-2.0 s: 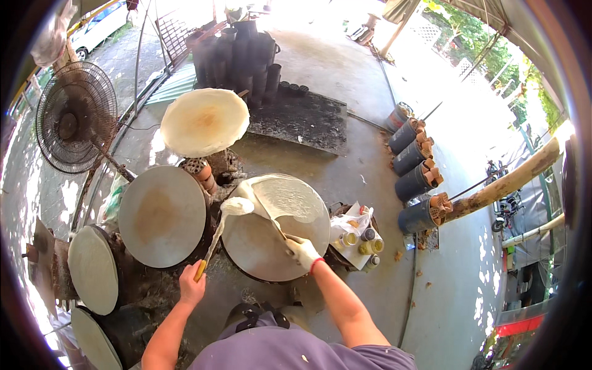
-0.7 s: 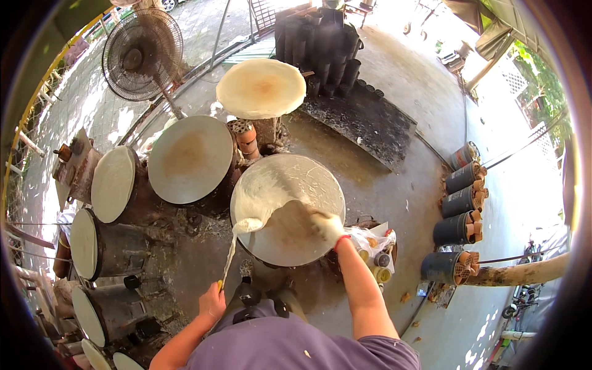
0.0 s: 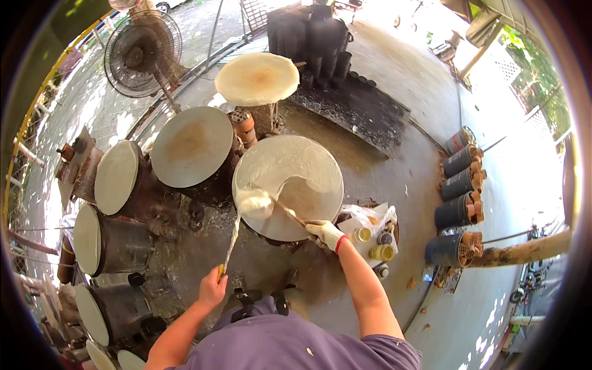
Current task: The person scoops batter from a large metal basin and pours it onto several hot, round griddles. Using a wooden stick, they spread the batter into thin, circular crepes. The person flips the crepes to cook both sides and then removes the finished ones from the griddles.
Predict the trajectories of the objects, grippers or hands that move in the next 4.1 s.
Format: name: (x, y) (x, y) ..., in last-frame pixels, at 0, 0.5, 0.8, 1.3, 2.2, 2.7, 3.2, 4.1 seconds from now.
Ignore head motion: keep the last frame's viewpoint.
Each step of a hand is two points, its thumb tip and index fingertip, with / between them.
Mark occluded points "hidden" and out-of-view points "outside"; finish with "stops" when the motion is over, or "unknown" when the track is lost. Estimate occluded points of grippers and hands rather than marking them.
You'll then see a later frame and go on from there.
long-handled metal ladle: (235, 232) (160, 202) (146, 227) (151, 243) (226, 269) (217, 257) (238, 254) (262, 233)
flat wooden spreading stick: (298, 219) (245, 241) (239, 242) (276, 245) (305, 257) (317, 244) (314, 219) (284, 252)
left hand: (225, 277)/(221, 268) (162, 246)/(165, 243) (147, 261)/(151, 258) (151, 279)/(155, 272) (224, 308)/(226, 302) (212, 291)/(213, 286) (230, 282)/(234, 280) (270, 259)/(265, 260)
right hand: (308, 226)/(303, 225) (242, 241)/(244, 237) (236, 237)/(241, 233) (270, 245)/(270, 243) (309, 275)/(311, 271) (313, 251)/(316, 242) (314, 227)/(313, 222) (288, 257)/(285, 252)

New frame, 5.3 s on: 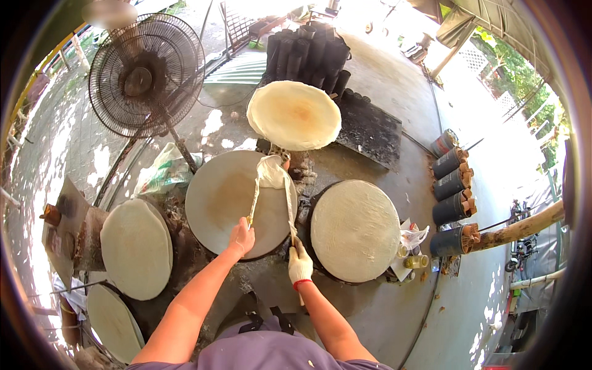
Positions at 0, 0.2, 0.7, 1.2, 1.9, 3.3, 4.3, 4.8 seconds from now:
long-handled metal ladle: (255, 196) (244, 183) (219, 180) (199, 192) (169, 214) (218, 282) (150, 316) (192, 309)
flat wooden spreading stick: (293, 236) (280, 222) (283, 221) (251, 206) (245, 209) (259, 239) (242, 272) (284, 254)
left hand: (251, 228)/(245, 224) (234, 214)/(230, 210) (199, 211)/(201, 196) (175, 227)/(179, 210) (183, 250)/(182, 247) (224, 322)/(215, 314) (173, 351)/(173, 342) (213, 343)/(212, 338)
right hand: (294, 248)/(297, 238) (277, 228)/(280, 221) (279, 227)/(281, 221) (255, 212)/(255, 207) (259, 217)/(256, 214) (275, 243)/(270, 241) (237, 275)/(237, 274) (286, 264)/(283, 262)

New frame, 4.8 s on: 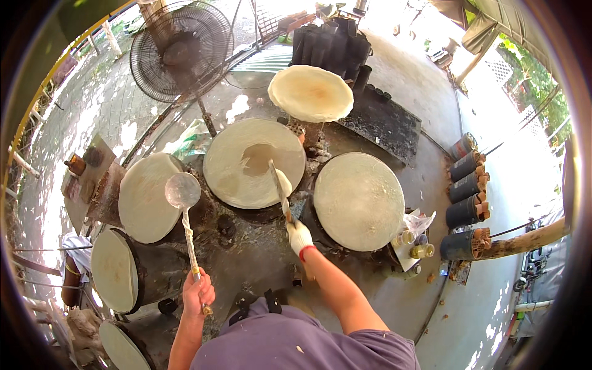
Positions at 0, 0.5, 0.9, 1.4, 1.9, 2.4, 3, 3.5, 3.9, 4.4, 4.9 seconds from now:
long-handled metal ladle: (190, 239) (230, 222) (219, 222) (203, 226) (220, 222) (224, 224) (229, 209) (164, 253) (105, 315) (100, 326) (98, 271)
flat wooden spreading stick: (289, 216) (282, 226) (292, 165) (296, 201) (274, 170) (277, 182) (297, 201) (249, 205) (112, 228) (125, 206) (180, 155)
thin round crepe: (114, 270) (114, 270) (114, 270) (114, 270) (114, 270) (114, 270) (114, 270) (114, 270) (114, 270) (105, 245) (152, 199)
left hand: (200, 277)/(202, 273) (237, 265)/(240, 262) (221, 261)/(225, 258) (210, 261)/(210, 257) (226, 254)/(226, 251) (234, 246)/(232, 250) (241, 239)/(239, 249) (178, 273)/(179, 279) (119, 324)/(118, 323) (111, 335)/(111, 333) (107, 290)/(108, 287)
right hand: (288, 224)/(287, 224) (289, 234)/(289, 233) (291, 176)/(297, 169) (291, 200)/(291, 197) (281, 178)/(282, 175) (286, 189)/(284, 187) (297, 213)/(295, 208) (248, 216)/(246, 216) (115, 235)/(122, 231) (123, 219)/(128, 218) (178, 170)/(189, 163)

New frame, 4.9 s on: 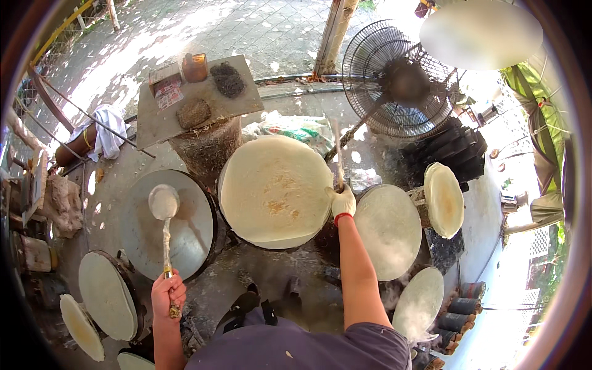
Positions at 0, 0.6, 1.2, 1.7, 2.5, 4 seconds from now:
long-handled metal ladle: (166, 242) (202, 257) (306, 261) (297, 304) outside outside
flat wooden spreading stick: (340, 176) (410, 179) (444, 212) (421, 192) outside outside
thin round crepe: (277, 190) (341, 196) (459, 199) (446, 199) stops
left hand: (172, 277)/(173, 271) (217, 287)/(216, 281) (308, 291)/(307, 286) (307, 324)/(307, 326) outside outside
right hand: (330, 190)/(339, 189) (394, 188)/(392, 184) (449, 217)/(449, 216) (424, 207)/(424, 208) outside outside

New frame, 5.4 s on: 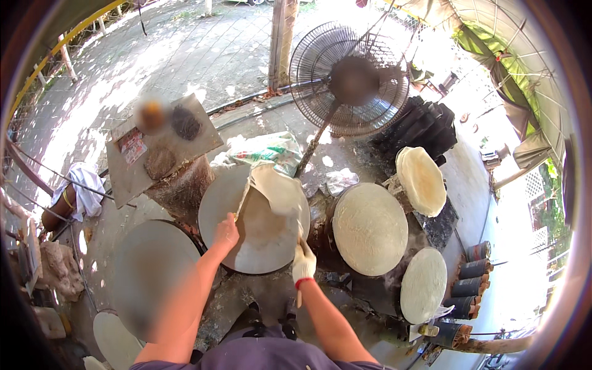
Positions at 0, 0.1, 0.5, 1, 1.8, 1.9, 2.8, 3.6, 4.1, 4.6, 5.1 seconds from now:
long-handled metal ladle: (243, 199) (241, 196) (219, 196) (205, 220) (173, 231) (176, 238) (235, 287) (243, 292) (207, 262) (149, 333) (175, 341)
flat wooden spreading stick: (300, 242) (288, 245) (272, 234) (296, 238) (275, 211) (262, 228) (279, 235) (285, 218) (263, 291) (250, 288) (273, 280)
left hand: (233, 225)/(231, 220) (228, 224)/(226, 219) (208, 227)/(206, 220) (182, 255)/(186, 237) (191, 273)/(190, 268) (195, 272)/(194, 269) (248, 326)/(242, 322) (255, 331)/(248, 327) (220, 313)/(212, 306) (181, 366)/(178, 361) outside/(200, 365)
right hand: (298, 244)/(298, 236) (286, 251)/(289, 244) (271, 234)/(270, 229) (292, 237)/(292, 231) (279, 217)/(277, 213) (268, 232)/(264, 233) (285, 229)/(285, 234) (291, 230)/(288, 232) (265, 295)/(261, 290) (246, 288)/(247, 285) (268, 281)/(266, 281)

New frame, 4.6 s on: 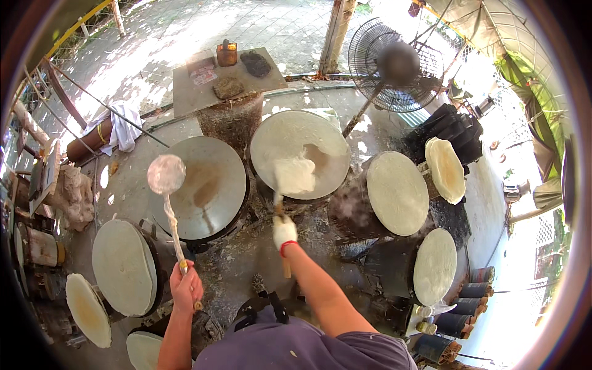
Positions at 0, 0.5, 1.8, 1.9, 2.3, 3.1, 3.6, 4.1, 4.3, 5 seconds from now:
long-handled metal ladle: (172, 222) (199, 235) (284, 219) (282, 218) (290, 214) (285, 196) (305, 186) (221, 173) (213, 174) (171, 173)
flat wooden spreading stick: (280, 219) (304, 215) (323, 190) (343, 205) (337, 196) (344, 203) (338, 197) (306, 190) (266, 193) (225, 188)
left hand: (191, 270)/(191, 264) (214, 279)/(214, 272) (291, 259)/(290, 253) (288, 258)/(287, 252) (295, 248)/(294, 244) (298, 222)/(293, 224) (314, 223)/(312, 225) (241, 208)/(237, 210) (225, 203)/(219, 203) (169, 205)/(166, 196)
right hand: (277, 216)/(277, 216) (299, 214)/(296, 216) (328, 203)/(325, 194) (340, 202)/(340, 195) (337, 198)/(335, 195) (344, 206)/(339, 206) (339, 200)/(336, 197) (309, 198)/(306, 191) (271, 202)/(270, 193) (225, 192)/(225, 191)

